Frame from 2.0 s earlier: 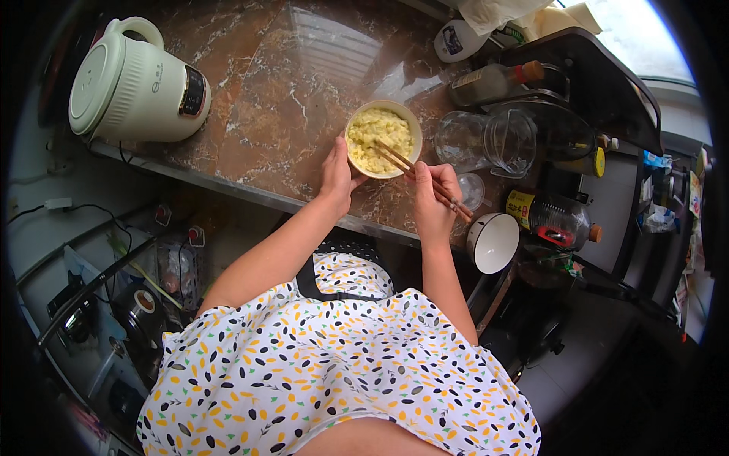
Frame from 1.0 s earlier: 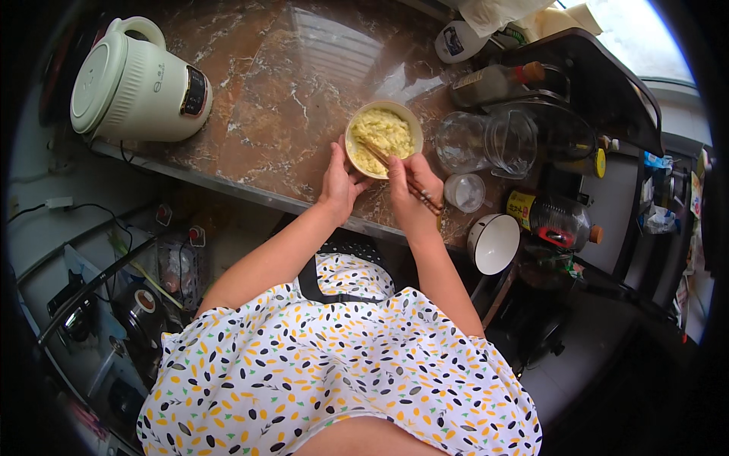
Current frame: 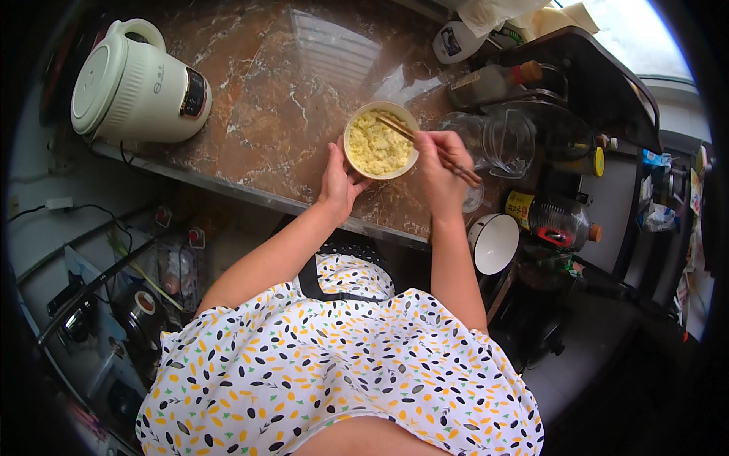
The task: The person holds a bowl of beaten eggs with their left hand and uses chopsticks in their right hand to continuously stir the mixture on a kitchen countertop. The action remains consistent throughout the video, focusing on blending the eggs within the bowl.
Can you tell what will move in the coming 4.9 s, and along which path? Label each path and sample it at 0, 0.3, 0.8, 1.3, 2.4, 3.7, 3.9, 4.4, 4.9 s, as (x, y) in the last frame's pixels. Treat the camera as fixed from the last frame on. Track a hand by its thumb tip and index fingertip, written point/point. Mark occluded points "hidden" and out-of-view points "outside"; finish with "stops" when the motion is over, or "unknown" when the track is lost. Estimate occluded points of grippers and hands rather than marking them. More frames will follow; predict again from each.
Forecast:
pair of brown wooden chopsticks: (428, 148) (431, 167) (439, 178) (426, 189) (428, 175) (448, 167) (442, 165) (442, 166) (456, 169)
right hand: (420, 135)/(422, 139) (418, 157)/(422, 159) (427, 168)/(429, 171) (415, 177)/(421, 183) (419, 159)/(419, 167) (447, 157)/(447, 164) (437, 154)/(441, 163) (439, 153)/(441, 164) (457, 149)/(454, 165)

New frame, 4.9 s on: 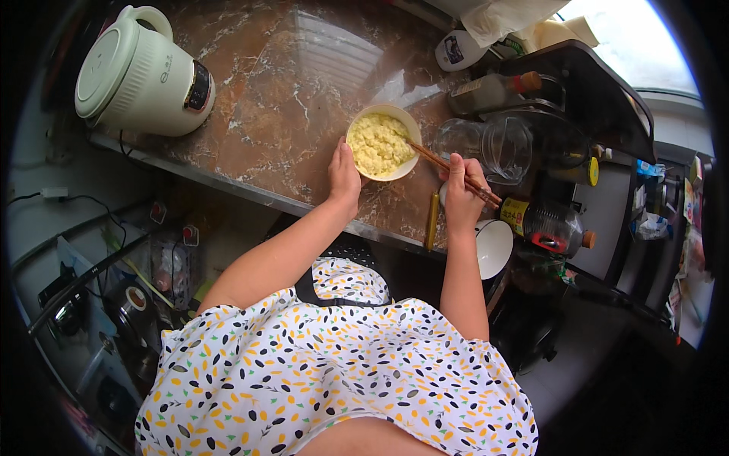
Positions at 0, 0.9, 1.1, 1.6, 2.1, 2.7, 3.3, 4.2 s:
pair of brown wooden chopsticks: (453, 173) (447, 178) (445, 178) (435, 186) (430, 192) (413, 190) (417, 198) (426, 195)
right hand: (455, 154)/(451, 169) (440, 159)/(443, 176) (438, 159)/(442, 177) (429, 166)/(434, 185) (416, 178)/(425, 189) (401, 175)/(408, 179) (410, 185)/(416, 195) (424, 181)/(425, 190)

